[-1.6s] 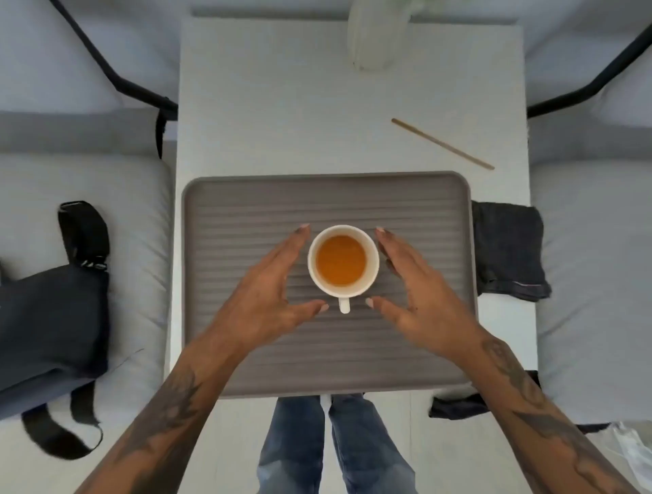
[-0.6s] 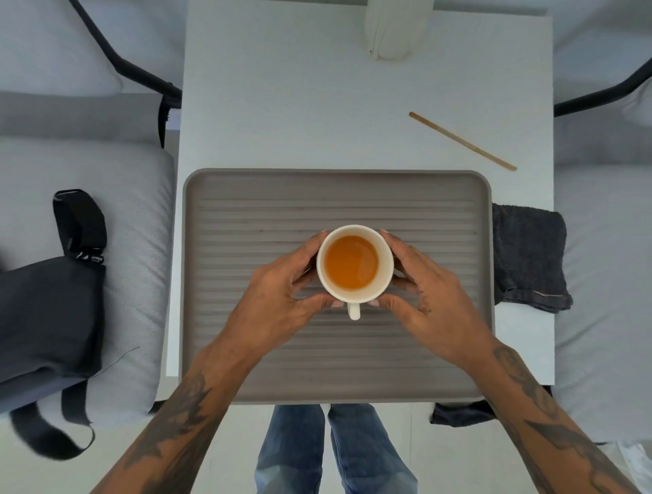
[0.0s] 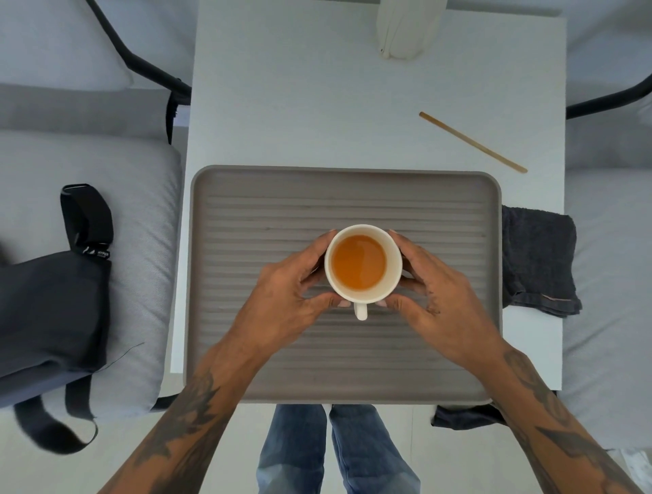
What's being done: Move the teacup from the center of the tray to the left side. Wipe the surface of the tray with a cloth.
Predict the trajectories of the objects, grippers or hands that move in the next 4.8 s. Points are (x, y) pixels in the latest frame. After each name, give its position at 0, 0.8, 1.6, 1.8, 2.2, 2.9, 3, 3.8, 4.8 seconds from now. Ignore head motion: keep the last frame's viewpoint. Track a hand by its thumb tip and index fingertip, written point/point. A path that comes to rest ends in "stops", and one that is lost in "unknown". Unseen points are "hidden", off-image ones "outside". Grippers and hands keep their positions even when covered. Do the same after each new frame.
white teacup: (363, 265) (245, 194) stops
dark gray cloth: (539, 260) (539, 260) (539, 260) (539, 260) (550, 267) (458, 239) (428, 288) (358, 291) (246, 313)
left hand: (348, 305)/(342, 232) (231, 237)/(222, 171) (547, 213)/(537, 211) (533, 215)/(528, 190) (537, 225)/(536, 208) (444, 300)/(450, 286) (406, 352)/(409, 337) (201, 341)/(185, 315) (188, 330)/(188, 314)
right hand: (379, 298)/(386, 233) (270, 225)/(266, 163) (568, 240)/(564, 227) (556, 230)/(558, 205) (578, 233)/(577, 225) (524, 300)/(512, 278) (469, 351)/(462, 325) (324, 320)/(331, 276) (225, 331)/(221, 305)

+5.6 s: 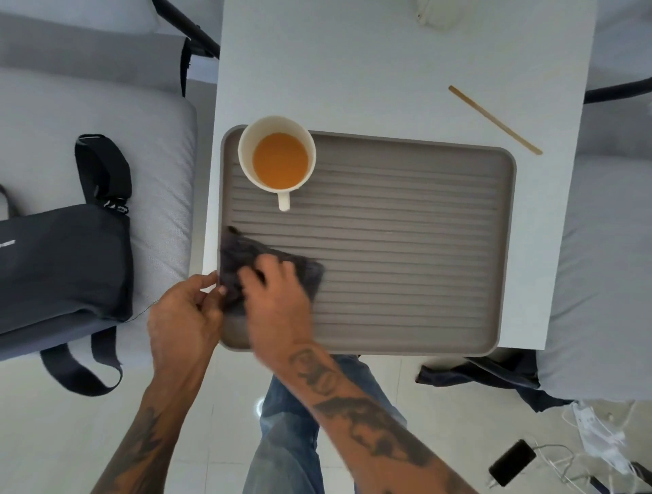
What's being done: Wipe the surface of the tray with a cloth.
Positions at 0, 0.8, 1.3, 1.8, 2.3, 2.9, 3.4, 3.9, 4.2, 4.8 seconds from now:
dark gray cloth: (270, 275) (277, 291) (424, 305) (290, 285) (319, 287) (342, 286) (414, 244) (273, 239) (359, 236) (339, 219)
left hand: (219, 285)/(217, 272) (218, 280)/(213, 271) (219, 284)/(214, 273) (217, 284)/(212, 275) (217, 285)/(210, 273) (218, 283)/(211, 272) (218, 284)/(212, 272) (217, 284)/(214, 275) (218, 289)/(214, 262) (280, 282)/(273, 236)
right hand: (251, 296)/(251, 275) (265, 315)/(261, 298) (412, 314)/(410, 300) (290, 303)/(286, 291) (304, 307)/(297, 285) (315, 313)/(304, 285) (414, 263)/(408, 246) (261, 262)/(251, 233) (360, 260)/(346, 239) (336, 238)/(325, 212)

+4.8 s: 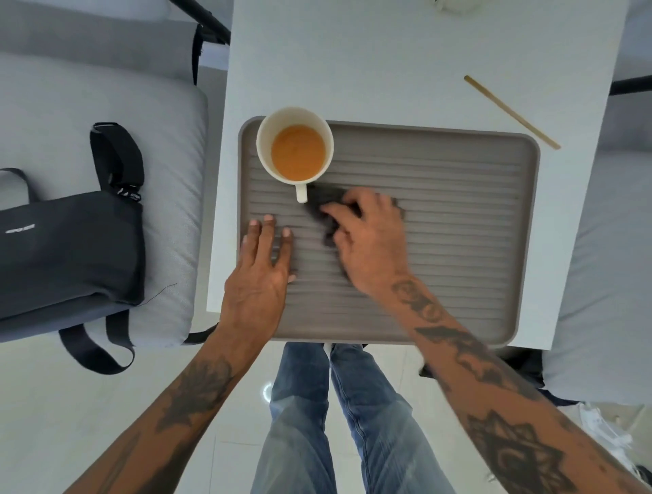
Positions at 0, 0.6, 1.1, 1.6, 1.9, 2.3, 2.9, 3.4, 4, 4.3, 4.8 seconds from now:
dark gray cloth: (346, 212) (363, 201) (345, 206) (365, 194) (384, 202) (366, 180) (386, 181) (342, 205) (333, 258) (392, 268) (351, 292)
left hand: (286, 273)/(280, 227) (281, 281)/(282, 234) (282, 278)/(281, 234) (283, 276)/(283, 231) (283, 276)/(284, 230) (279, 280)/(283, 235) (302, 273)/(280, 230) (303, 273)/(281, 231) (304, 274)/(282, 233) (299, 299)/(281, 223) (294, 317)/(279, 223)
right hand: (343, 231)/(332, 204) (359, 220)/(348, 199) (324, 223)/(317, 199) (346, 204)/(340, 177) (386, 196)/(380, 178) (358, 184)/(347, 163) (364, 204)/(355, 178) (321, 221)/(311, 189) (321, 273)/(308, 251) (398, 300)/(377, 278) (354, 320)/(334, 311)

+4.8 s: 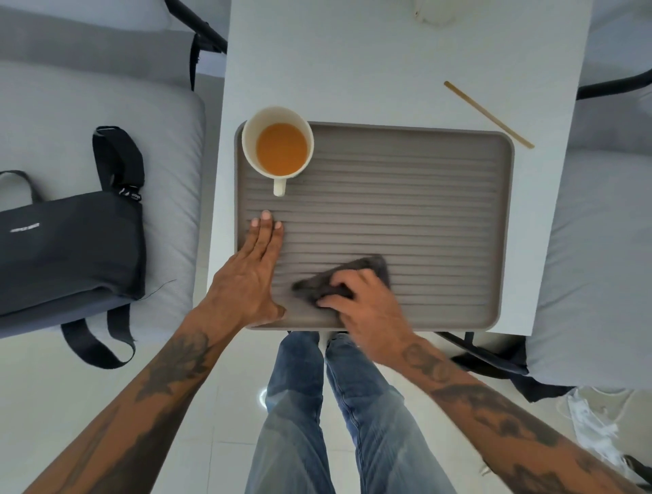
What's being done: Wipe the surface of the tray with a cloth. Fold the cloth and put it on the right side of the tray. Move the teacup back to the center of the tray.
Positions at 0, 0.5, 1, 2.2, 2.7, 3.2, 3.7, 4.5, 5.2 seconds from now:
white teacup: (278, 145) (278, 145) (278, 145) (278, 145) (278, 145) (278, 145) (278, 145) (278, 145) (259, 132)
dark gray cloth: (343, 284) (337, 281) (365, 296) (326, 272) (338, 278) (577, 214) (521, 247) stops
left hand: (290, 308)/(274, 219) (286, 295)/(278, 217) (370, 288)/(359, 258) (269, 258)/(259, 219) (344, 251)/(343, 218) (538, 217)/(546, 204) (476, 286)/(479, 280) (214, 173)/(189, 106) (241, 175)/(250, 103)
right hand: (346, 309)/(327, 301) (339, 298)/(325, 294) (377, 281)/(360, 279) (409, 267)/(423, 236) (373, 269)/(376, 255) (636, 221)/(628, 201) (536, 298)/(535, 288) (312, 175)/(321, 119) (271, 168)/(281, 97)

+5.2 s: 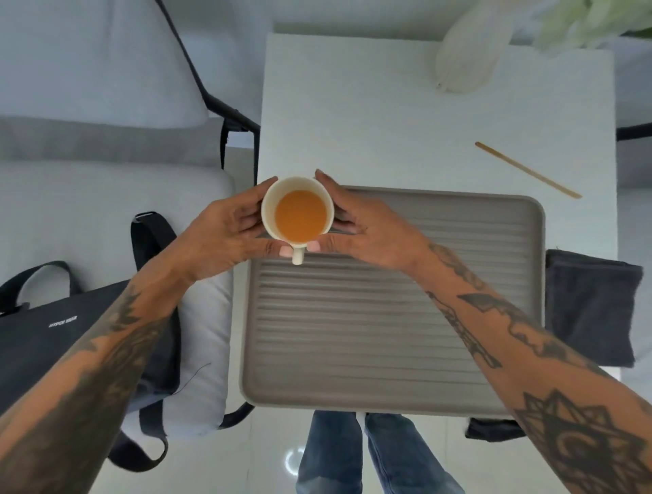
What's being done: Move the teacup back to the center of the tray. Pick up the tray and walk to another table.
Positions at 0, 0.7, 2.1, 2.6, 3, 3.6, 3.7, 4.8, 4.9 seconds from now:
white teacup: (297, 213) (394, 259) (400, 274) (400, 274) (403, 274) (590, 344) outside hidden hidden
gray ribbed tray: (395, 300) (395, 300) (395, 300) (392, 299) (401, 314) hidden hidden hidden hidden
left hand: (283, 259)/(287, 186) (388, 307)/(386, 231) (264, 312)/(252, 295) (252, 304)/(240, 289) (246, 315)/(242, 305) outside unknown
right hand: (312, 248)/(317, 176) (415, 295)/(414, 220) (541, 326)/(552, 316) (540, 320)/(548, 319) (555, 325)/(557, 328) unknown

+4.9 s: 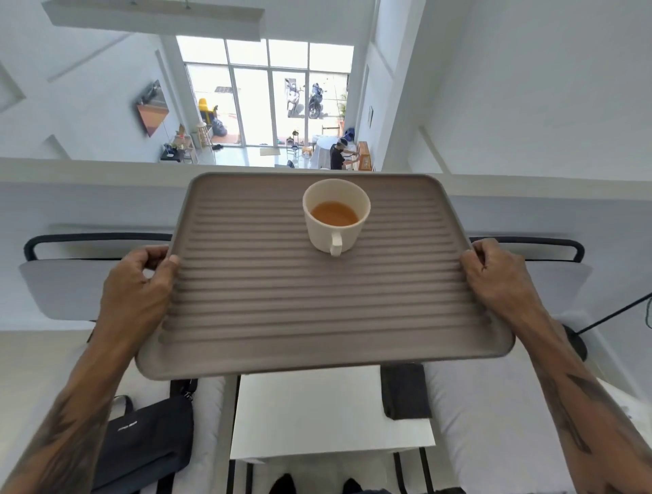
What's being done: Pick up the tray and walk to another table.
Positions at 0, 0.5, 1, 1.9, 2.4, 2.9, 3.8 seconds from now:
white teacup: (336, 215) (326, 192) (254, 232) hidden hidden hidden hidden
gray ribbed tray: (322, 267) (315, 244) (271, 297) hidden hidden hidden hidden
left hand: (174, 255)/(176, 251) (152, 243)/(152, 238) outside unknown
right hand: (466, 250)/(468, 260) (458, 219)/(461, 229) (408, 211)/(409, 217) unknown

